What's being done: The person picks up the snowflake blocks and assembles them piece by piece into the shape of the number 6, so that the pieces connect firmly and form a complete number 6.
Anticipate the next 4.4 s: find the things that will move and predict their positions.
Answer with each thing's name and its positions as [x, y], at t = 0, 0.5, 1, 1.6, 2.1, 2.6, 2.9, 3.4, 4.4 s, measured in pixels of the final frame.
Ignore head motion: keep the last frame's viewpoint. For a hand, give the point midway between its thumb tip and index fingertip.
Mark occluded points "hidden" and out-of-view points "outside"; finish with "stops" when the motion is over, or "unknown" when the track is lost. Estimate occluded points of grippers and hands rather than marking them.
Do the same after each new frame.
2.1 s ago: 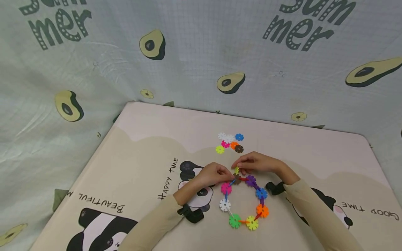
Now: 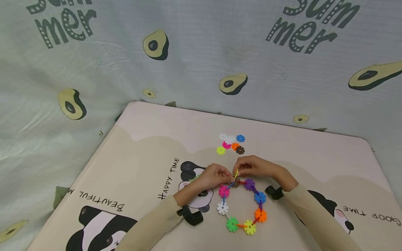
right hand: [234, 174] [233, 174] [234, 176] [236, 177] [235, 176] [234, 177] [235, 177] [238, 171] [237, 149]

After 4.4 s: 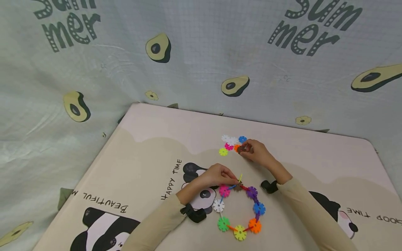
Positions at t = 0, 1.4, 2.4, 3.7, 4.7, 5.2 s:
brown snowflake block: [241, 150] [247, 173] [242, 176] [245, 175] stops
right hand: [239, 150] [246, 173] [241, 176] [242, 173] [243, 175] [243, 177]

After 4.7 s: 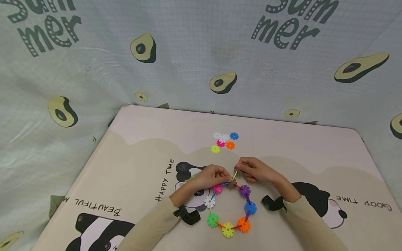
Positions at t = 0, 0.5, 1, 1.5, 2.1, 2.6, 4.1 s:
orange snowflake block: [230, 145] [230, 145] [230, 145] [230, 145] [230, 145] [230, 145] [238, 169]
left hand: [228, 180] [228, 180] [228, 180] [227, 170] [227, 172] stops
right hand: [236, 170] [235, 172] [234, 172] [232, 169] [230, 160] [227, 146] [236, 172]

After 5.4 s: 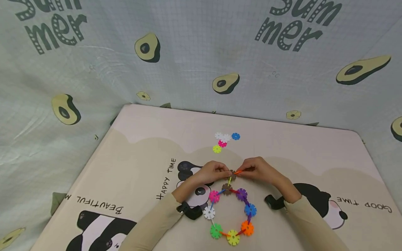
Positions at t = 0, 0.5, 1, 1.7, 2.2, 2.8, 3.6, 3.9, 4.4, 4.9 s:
left hand: [228, 175] [228, 175] [227, 172] [227, 172] [222, 174] [223, 185] stops
right hand: [236, 175] [237, 175] [241, 177] [239, 173] [234, 162] [227, 174] [228, 169] [230, 169] [232, 167] [229, 165]

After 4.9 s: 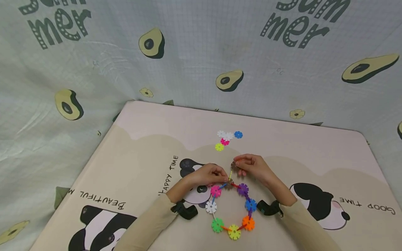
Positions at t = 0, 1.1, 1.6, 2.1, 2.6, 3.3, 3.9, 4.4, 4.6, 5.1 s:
left hand: [224, 181] [224, 182] [225, 181] [225, 181] [225, 182] [226, 179] [231, 171] [228, 172] stops
right hand: [232, 163] [235, 167] [234, 166] [232, 165] [229, 168] [232, 163] [238, 164] [241, 172] stops

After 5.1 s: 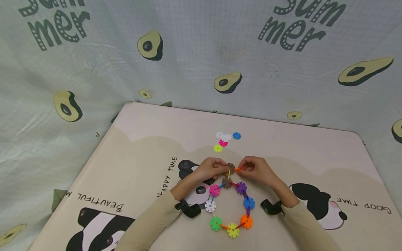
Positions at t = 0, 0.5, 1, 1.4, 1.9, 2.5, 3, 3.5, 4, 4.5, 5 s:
multicolored snowflake block ring: [230, 207] [234, 210] [235, 212] [234, 213] stops
yellow snowflake block: [229, 174] [230, 178] [230, 179] [230, 181] [229, 181] stops
brown snowflake block: [231, 168] [230, 171] [231, 172] [232, 174] [230, 175] stops
blue snowflake block: [237, 136] [237, 136] [237, 136] [237, 136] [237, 136] [237, 136] [237, 136] [236, 135] [238, 139] [241, 149] [243, 161]
right hand: [236, 171] [237, 172] [240, 170] [237, 169] [235, 171] [232, 171] [231, 154] [233, 134] [234, 139] [238, 146] [241, 158]

